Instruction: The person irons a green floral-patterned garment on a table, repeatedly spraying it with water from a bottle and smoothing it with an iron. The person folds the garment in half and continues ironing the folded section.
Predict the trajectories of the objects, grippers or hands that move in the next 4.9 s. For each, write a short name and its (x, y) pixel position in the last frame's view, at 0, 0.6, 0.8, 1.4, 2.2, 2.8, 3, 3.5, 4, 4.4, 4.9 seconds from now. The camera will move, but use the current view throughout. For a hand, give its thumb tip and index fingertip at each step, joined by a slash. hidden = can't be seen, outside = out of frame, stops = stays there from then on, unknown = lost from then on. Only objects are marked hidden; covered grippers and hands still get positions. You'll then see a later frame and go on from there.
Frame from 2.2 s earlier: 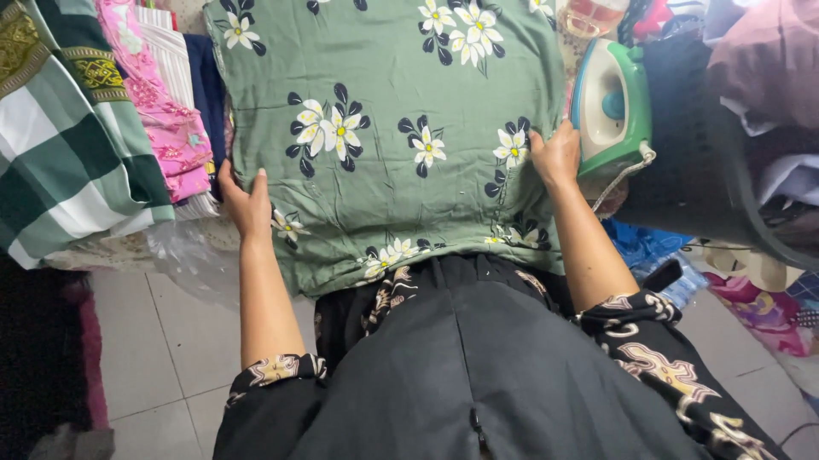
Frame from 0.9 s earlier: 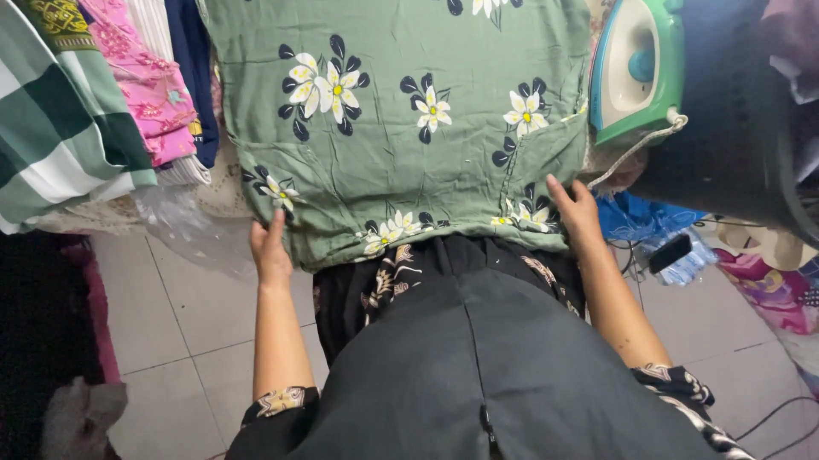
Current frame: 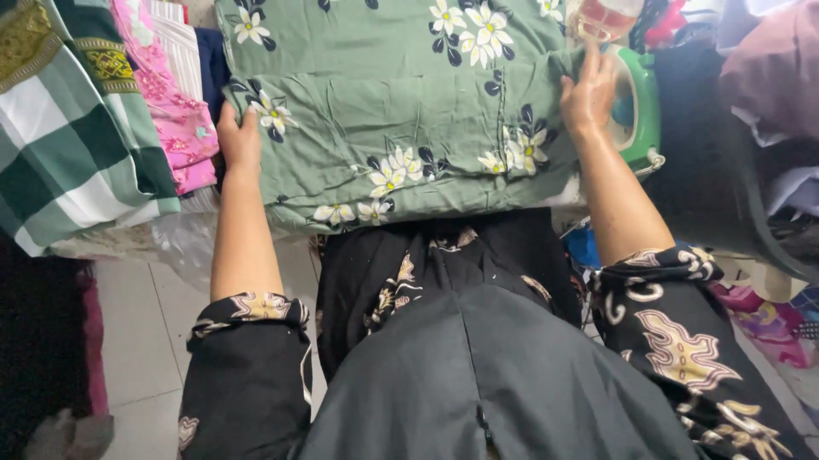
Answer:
green and white iron: (630, 109) (630, 109) (623, 100) (629, 208) (538, 147) (422, 171) (379, 163) (325, 119) (424, 97) (358, 140) (402, 199)
left hand: (253, 111)/(243, 96) (286, 192)/(252, 173) (283, 181)/(247, 160) (280, 168)/(256, 168) (280, 158)/(256, 162) (274, 158)/(266, 163) (278, 165)/(266, 165) (273, 182)/(265, 167) (267, 184)/(262, 168) stops
right hand: (570, 78)/(585, 47) (583, 155)/(589, 140) (625, 109)/(653, 71) (638, 211)/(673, 163) (533, 136)/(557, 119) (414, 180)/(430, 153) (370, 167)/(391, 141) (296, 124)/(316, 99) (408, 95)/(434, 65) (340, 145)/(365, 121) (391, 228)/(392, 195)

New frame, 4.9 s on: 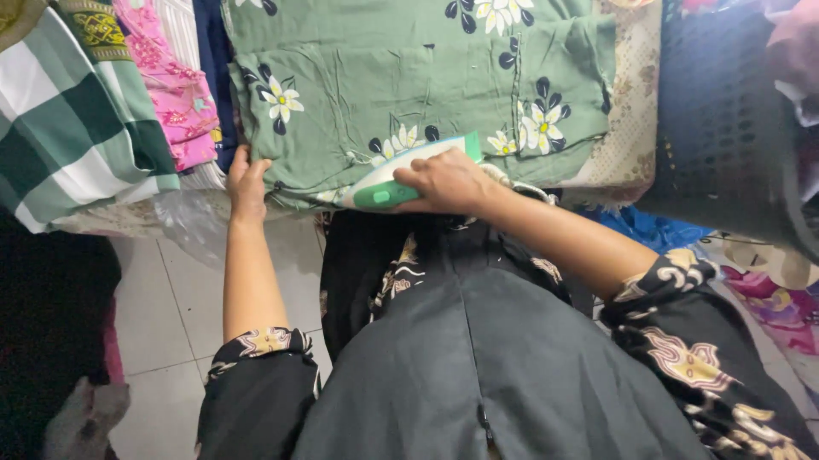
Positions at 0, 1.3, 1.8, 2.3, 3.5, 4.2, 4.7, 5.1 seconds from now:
green and white iron: (409, 181) (497, 162) (599, 137) (580, 101) (394, 136) (415, 175) (484, 190) (597, 98)
left hand: (270, 161)/(261, 151) (270, 149)/(264, 143) (272, 141)/(266, 134) (273, 147)/(266, 143) (278, 144)/(255, 136) (261, 145)/(258, 141) (276, 143)/(263, 144) (280, 149)/(269, 138)
right hand: (397, 211)/(399, 177) (497, 177)/(512, 147) (600, 120)/(625, 116) (573, 76)/(605, 77) (381, 138)/(402, 108) (404, 203)/(411, 169) (468, 196)/(489, 170) (594, 76)/(630, 82)

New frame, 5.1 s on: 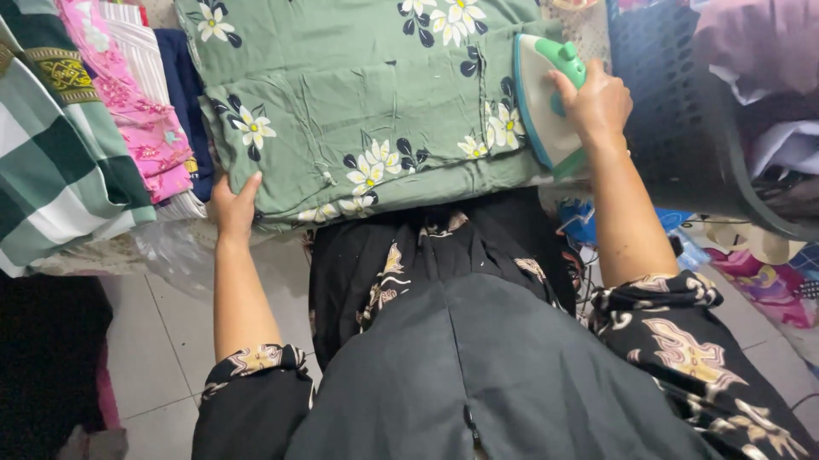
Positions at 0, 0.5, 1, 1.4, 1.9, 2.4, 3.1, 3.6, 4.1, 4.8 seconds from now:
green floral garment: (379, 105) (379, 105) (381, 105) (381, 110) (384, 122) (391, 154) (383, 96) (381, 99) (379, 102) (384, 123)
green and white iron: (553, 100) (604, 158) (596, 96) stops
left hand: (256, 176)/(245, 167) (257, 174)/(244, 174) (265, 174)/(250, 180) (245, 195)/(234, 191) (253, 217)/(235, 211) (252, 286)/(227, 258) (248, 186)/(213, 171) (258, 171)/(243, 172) (233, 219)/(219, 219) (247, 245)/(216, 234)
right hand: (548, 80)/(582, 83) (611, 138)/(643, 140) (556, 108)/(563, 87) (532, 142)/(561, 143) (566, 174)/(573, 169) (571, 231)/(592, 203) (523, 147)/(529, 122) (505, 162)/(494, 136) (526, 150)/(498, 141) (517, 210)/(508, 180)

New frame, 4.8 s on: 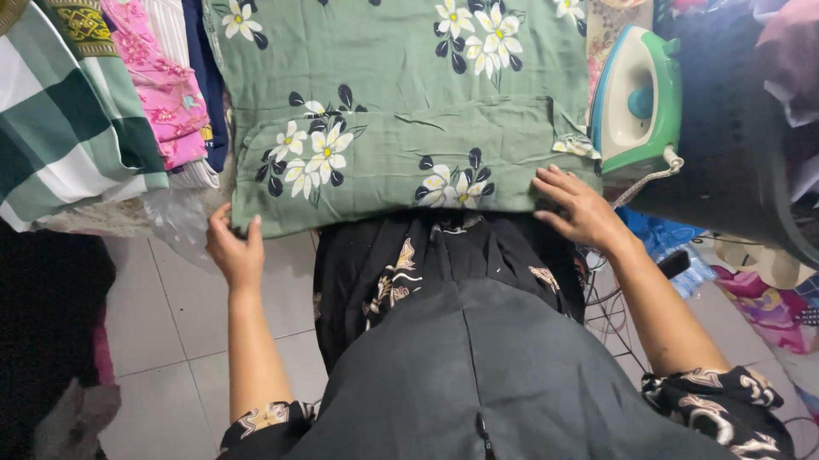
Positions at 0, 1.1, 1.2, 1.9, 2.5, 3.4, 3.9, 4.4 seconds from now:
clear spray bottle with white and red nozzle: (623, 3) (630, 19) (631, 20) (469, 137) (423, 207) (602, 216) (603, 90) outside
left hand: (257, 221)/(227, 207) (375, 122)/(357, 85) stops

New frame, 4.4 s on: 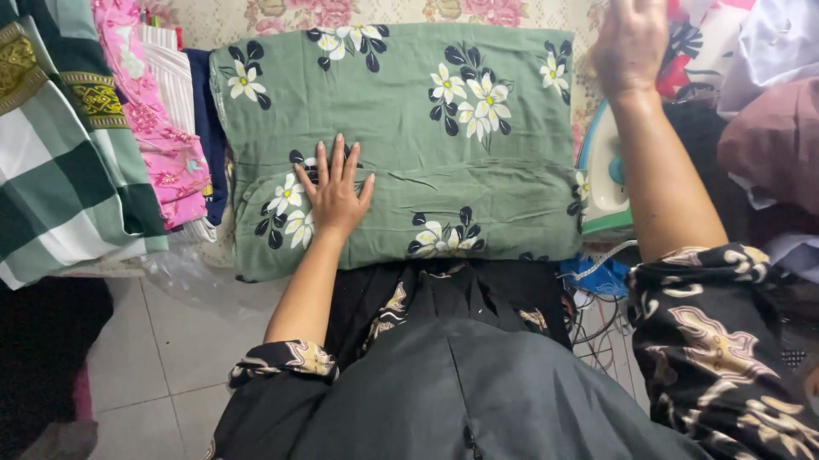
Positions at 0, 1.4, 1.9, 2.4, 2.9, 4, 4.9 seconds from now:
green floral garment: (399, 147) (399, 147) (399, 147) (399, 147) (399, 147) (407, 174) (404, 169)
green and white iron: (604, 170) (633, 182) (529, 184) (454, 193) (388, 198) (442, 223) (386, 210)
left hand: (372, 177)/(356, 144) (373, 175)/(358, 142) (371, 174)/(355, 144) (329, 199)/(317, 172) (262, 210)/(229, 202) (239, 227)/(232, 240) (232, 232)/(227, 241)
right hand: (599, 22)/outside (631, 182)/(670, 154) (512, 182)/(535, 158) (441, 209)/(453, 178) (371, 207)/(378, 179) (434, 236)/(434, 203) (364, 225)/(369, 191)

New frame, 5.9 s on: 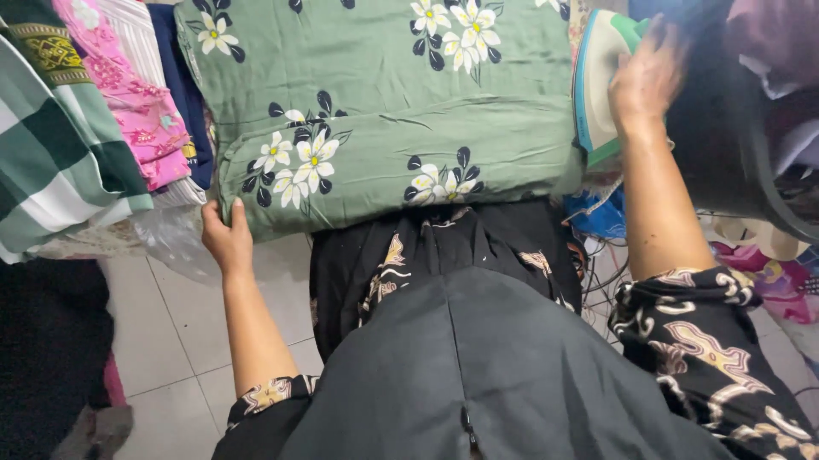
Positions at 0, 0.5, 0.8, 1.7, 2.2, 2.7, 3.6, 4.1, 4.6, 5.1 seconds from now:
green and white iron: (610, 84) (620, 89) (620, 89) (620, 89) (614, 84) (422, 68) (308, 56) (297, 34) (466, 12) (543, 22)
left hand: (237, 203)/(222, 203) (258, 183)/(215, 168) (263, 160)/(214, 133) (273, 94)/(235, 67) (365, 129)/(347, 90) (322, 134)/(299, 102) (296, 144)/(249, 116) stops
right hand: (623, 55)/(658, 19) (542, 130)/(556, 107) (530, 105)/(552, 74) (543, 42)/(548, 6) (615, 77)/(646, 60) (421, 70)/(411, 30) (276, 62)/(278, 21) (272, 24)/outside outside outside

